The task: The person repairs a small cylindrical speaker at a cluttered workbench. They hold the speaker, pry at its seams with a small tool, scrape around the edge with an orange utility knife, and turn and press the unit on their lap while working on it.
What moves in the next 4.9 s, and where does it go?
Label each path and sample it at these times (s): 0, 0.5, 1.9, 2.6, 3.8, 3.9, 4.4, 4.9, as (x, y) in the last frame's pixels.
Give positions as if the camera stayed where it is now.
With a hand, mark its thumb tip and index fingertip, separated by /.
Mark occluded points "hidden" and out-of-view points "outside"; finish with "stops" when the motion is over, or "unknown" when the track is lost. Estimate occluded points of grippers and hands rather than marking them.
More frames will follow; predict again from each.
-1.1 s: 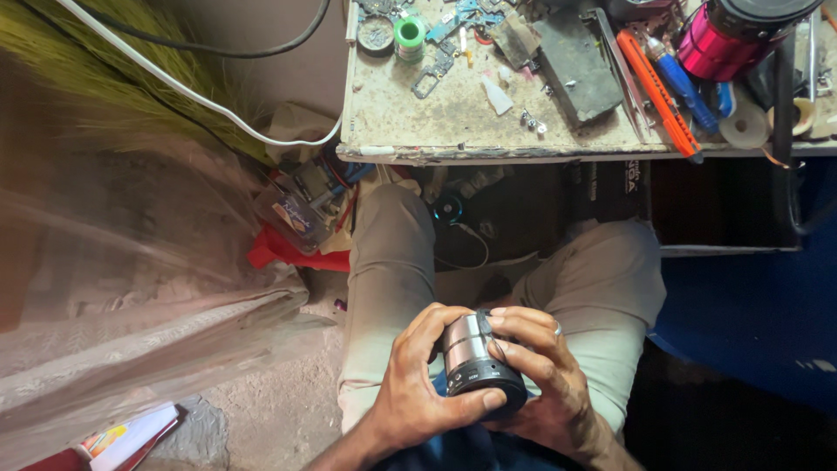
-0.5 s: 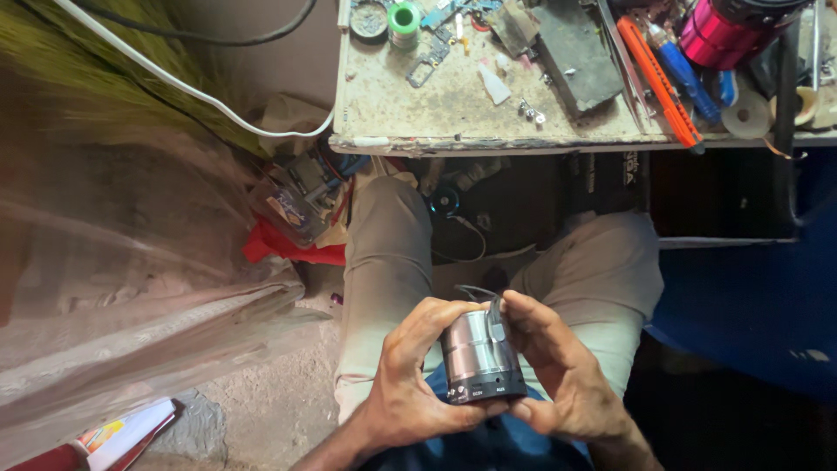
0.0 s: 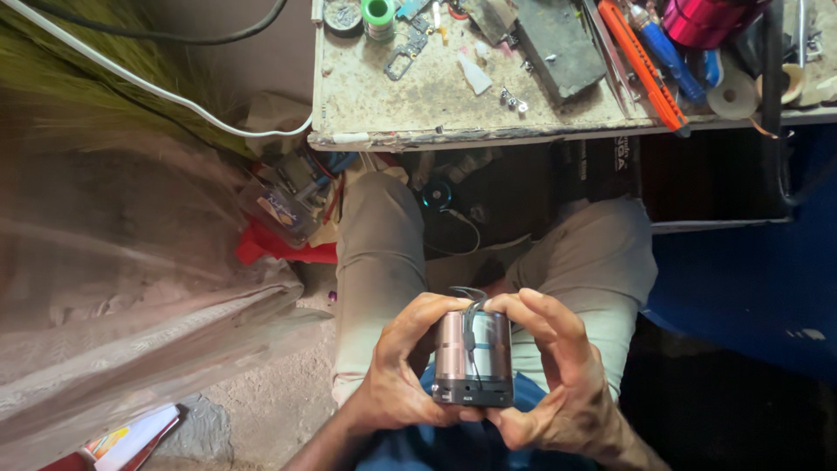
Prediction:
small silver cylindrical speaker with black base: (472, 357) (465, 349) (463, 337) (452, 320) (404, 339) (404, 339) (425, 337) (474, 341)
left hand: (471, 419)/(465, 304) (458, 409)/(462, 298) (466, 392)/(455, 293) (468, 349)/(449, 280) (358, 363)/(418, 290) (358, 366)/(417, 292) (405, 382)/(436, 291) (477, 382)/(468, 293)
right hand: (500, 440)/(531, 292) (472, 423)/(510, 292) (497, 400)/(503, 267) (543, 336)/(531, 290) (509, 333)/(506, 335) (511, 333)/(508, 338) (503, 352)/(493, 312) (488, 386)/(475, 291)

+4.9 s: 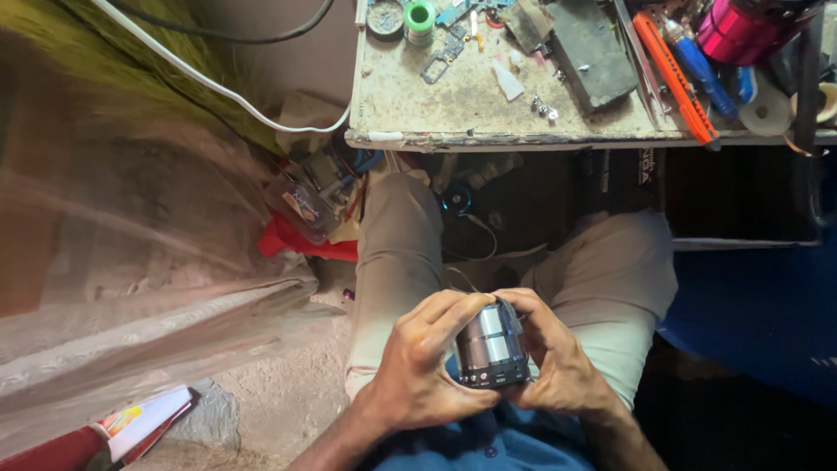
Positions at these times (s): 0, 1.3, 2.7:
small silver cylindrical speaker with black base: (490, 345) (531, 334) (524, 309)
left hand: (492, 386)/(488, 297) (540, 386)/(490, 268) (527, 366)/(489, 247)
right hand: (501, 392)/(493, 296) (564, 343)/(511, 330) (543, 358)/(509, 291)

